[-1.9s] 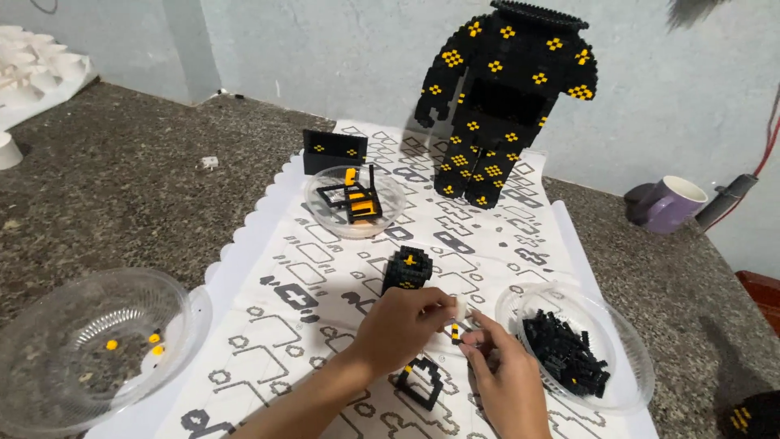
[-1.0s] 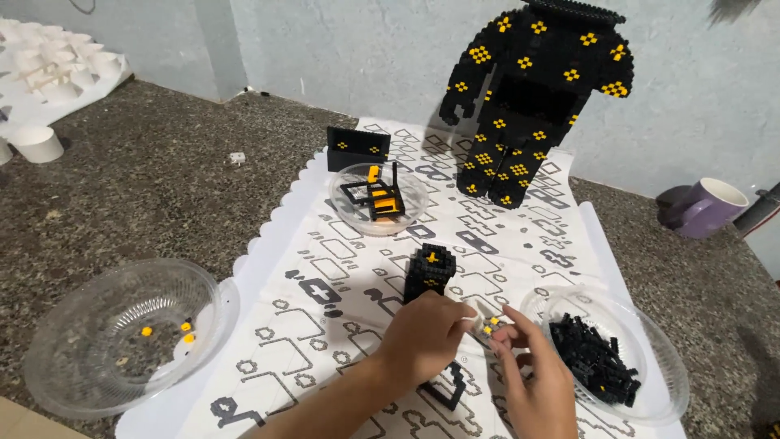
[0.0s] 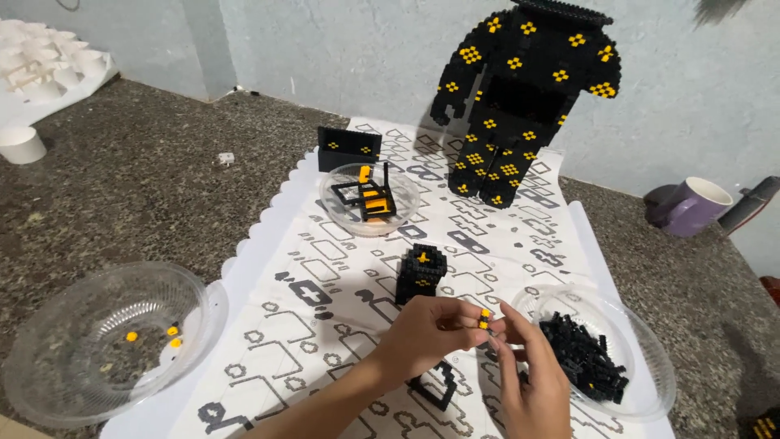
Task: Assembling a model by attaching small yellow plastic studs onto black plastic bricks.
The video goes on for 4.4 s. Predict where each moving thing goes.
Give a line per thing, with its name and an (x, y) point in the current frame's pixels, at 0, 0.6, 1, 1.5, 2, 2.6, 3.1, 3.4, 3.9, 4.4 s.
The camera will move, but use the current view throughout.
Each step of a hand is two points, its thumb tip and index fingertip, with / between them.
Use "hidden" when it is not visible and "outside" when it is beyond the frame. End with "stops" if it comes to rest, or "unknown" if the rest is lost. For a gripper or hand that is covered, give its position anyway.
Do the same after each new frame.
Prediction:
small black and yellow brick assembly: (484, 320) (486, 319) (487, 321) (478, 313) (478, 314) (480, 315) (407, 291) (359, 297) (364, 299) (445, 285)
left hand: (485, 335)/(479, 335) (486, 327)/(484, 324) (486, 329)/(484, 323) (476, 324)/(475, 321) (480, 326)/(481, 323) (481, 326)/(481, 323) (398, 298)/(408, 313) (352, 303)/(358, 305) (359, 308)/(363, 303) (441, 297)/(444, 287)
right hand: (501, 344)/(501, 306) (500, 345)/(511, 301) (501, 345)/(510, 301) (568, 327)/(578, 315) (555, 361)/(566, 341) (563, 358)/(566, 347) (562, 349)/(563, 341) (562, 351)/(564, 343) (561, 349)/(562, 341) (565, 354)/(567, 336)

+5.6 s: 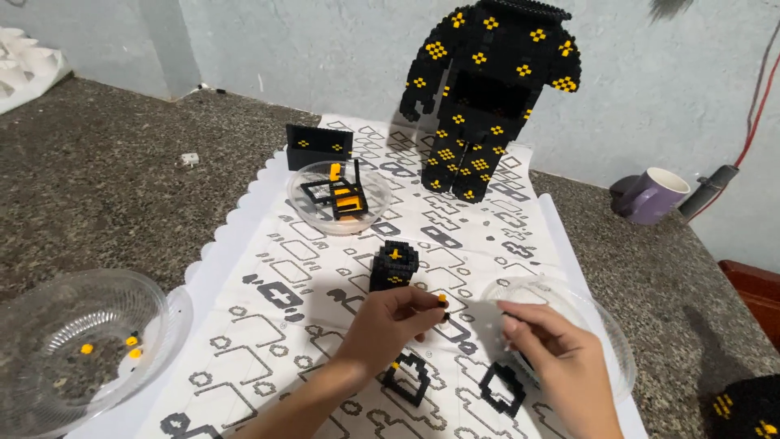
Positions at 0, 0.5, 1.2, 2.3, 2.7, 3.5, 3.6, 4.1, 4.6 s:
small black brick: (503, 317) (461, 331) (467, 337) (461, 329) stops
left hand: (442, 313)/(444, 309) (441, 312)/(441, 311) (446, 313)/(446, 305) (450, 320)/(457, 300) stops
right hand: (506, 324)/(498, 309) (469, 344)/(466, 334) (470, 338)/(470, 313) stops

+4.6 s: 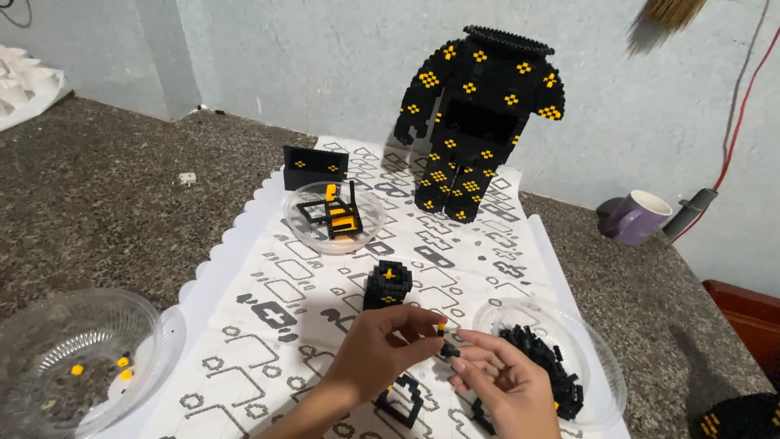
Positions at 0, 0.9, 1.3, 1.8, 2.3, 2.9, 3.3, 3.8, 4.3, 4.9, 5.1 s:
left hand: (441, 340)/(446, 326) (442, 341)/(445, 327) (442, 341)/(445, 328) (443, 341)/(444, 328) (442, 340)/(445, 328) (442, 340)/(444, 328) (441, 340)/(443, 328) (441, 341)/(442, 329) (438, 343)/(440, 331) (412, 353)/(422, 332) (411, 352)/(413, 329)
right hand: (458, 362)/(457, 335) (459, 362)/(457, 335) (458, 362)/(457, 334) (459, 362)/(458, 334) (460, 363)/(458, 334) (459, 362)/(458, 333) (459, 361)/(458, 334) (458, 363)/(457, 333) (455, 363)/(452, 339) (446, 368)/(446, 370) (446, 366)/(447, 364)

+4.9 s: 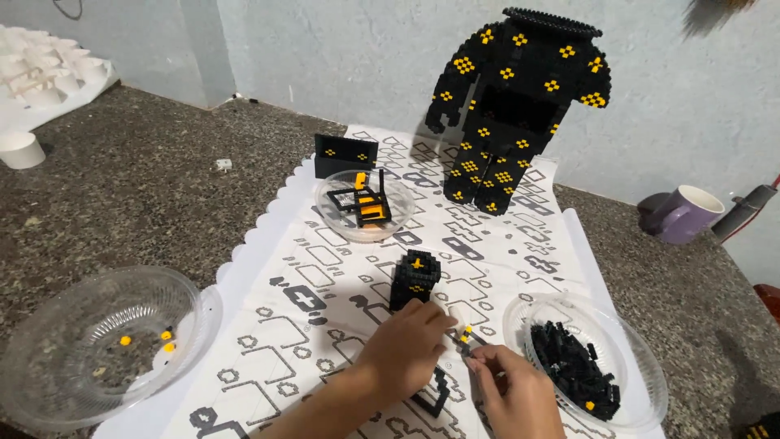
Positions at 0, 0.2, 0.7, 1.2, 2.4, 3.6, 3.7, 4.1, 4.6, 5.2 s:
small black and yellow brick assembly: (466, 335) (465, 333) (451, 325) (456, 326) (452, 339) (448, 330) (448, 334) (448, 334) (452, 337) (456, 341)
small white stick tool: (457, 317) (457, 317) (457, 305) (469, 297) (458, 323) (455, 312) (452, 321) (453, 318) (455, 324) (458, 333)
left hand: (440, 343)/(451, 324) (438, 343)/(441, 320) (436, 312)/(440, 310) (449, 311)/(452, 314) (453, 318)/(451, 328) (448, 317)/(429, 339) (444, 318)/(443, 329) (444, 320)/(442, 324) (448, 319)/(448, 325) (446, 331)/(440, 345)
right hand: (474, 360)/(473, 363) (474, 359)/(475, 357) (466, 347)/(465, 336) (472, 345)/(470, 318) (477, 346)/(470, 319) (472, 348)/(468, 326) stops

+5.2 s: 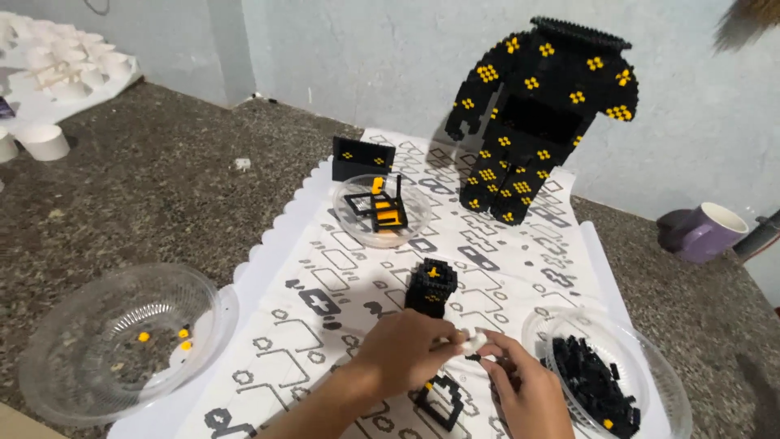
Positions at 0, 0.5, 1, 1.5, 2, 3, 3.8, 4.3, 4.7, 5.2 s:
small black and yellow brick assembly: (469, 350) (461, 333) (462, 335) (462, 340) (476, 343) (481, 342) (473, 341) (471, 351) (470, 347) (482, 328)
small white stick tool: (474, 343) (374, 319) (371, 311) (463, 318) (475, 333) (486, 322) (484, 346) (483, 334) (486, 332) (460, 314)
small black brick: (474, 357) (469, 348) (470, 349) (470, 350) (472, 351) (476, 352) (477, 356) (477, 358) (476, 357) (484, 344)
left hand: (463, 340)/(455, 354) (364, 321)/(372, 345) (356, 320)/(362, 336) (443, 323)/(446, 330) (466, 329)/(464, 341) (471, 328)/(474, 331) (468, 341)/(466, 348) (468, 328)/(469, 336) (472, 332)/(472, 338) (447, 331)/(457, 316)
right hand: (486, 360)/(485, 336) (482, 357)/(479, 328) (485, 358)/(478, 331) (484, 355)/(477, 332) (488, 356)/(482, 334) (471, 362)/(492, 343) (474, 360)/(494, 338) (477, 364)/(494, 340) (482, 365)/(495, 337) (500, 359)/(504, 328)

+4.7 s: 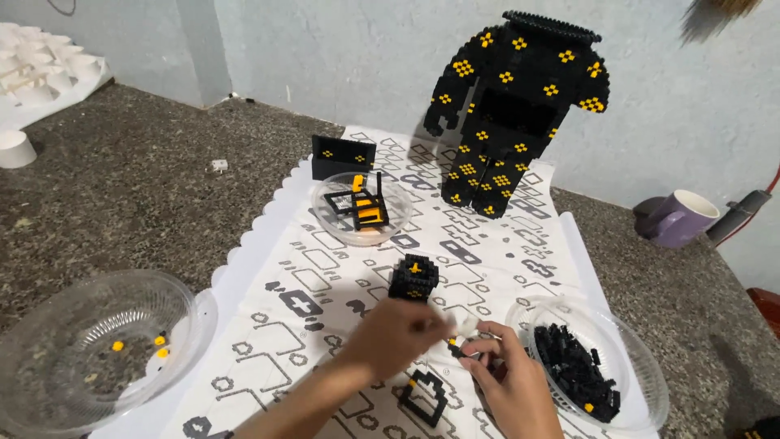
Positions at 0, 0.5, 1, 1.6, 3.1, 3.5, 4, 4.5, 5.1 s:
small black and yellow brick assembly: (453, 344) (464, 324) (461, 323) (455, 308) (456, 311) stops
small white stick tool: (466, 328) (442, 311) (446, 307) hidden hidden hidden hidden hidden hidden
small black brick: (459, 354) (466, 340) (467, 341) (463, 327) stops
small black brick: hidden hidden hidden hidden (559, 344) (558, 346) (561, 346) (548, 359) (562, 371)
left hand: (453, 328)/(453, 334) (429, 328)/(439, 313) (458, 333)/(461, 341) (450, 318)/(456, 325) (451, 319)/(457, 330) (451, 320)/(457, 331) stops
right hand: (465, 361)/(478, 333) (482, 353)/(485, 323) (480, 352)/(494, 314) (590, 318)/(590, 299) (562, 356)/(559, 331) (581, 339)/(559, 327) (584, 342)/(563, 324) (545, 380)/(540, 340) (568, 340)/(542, 328)

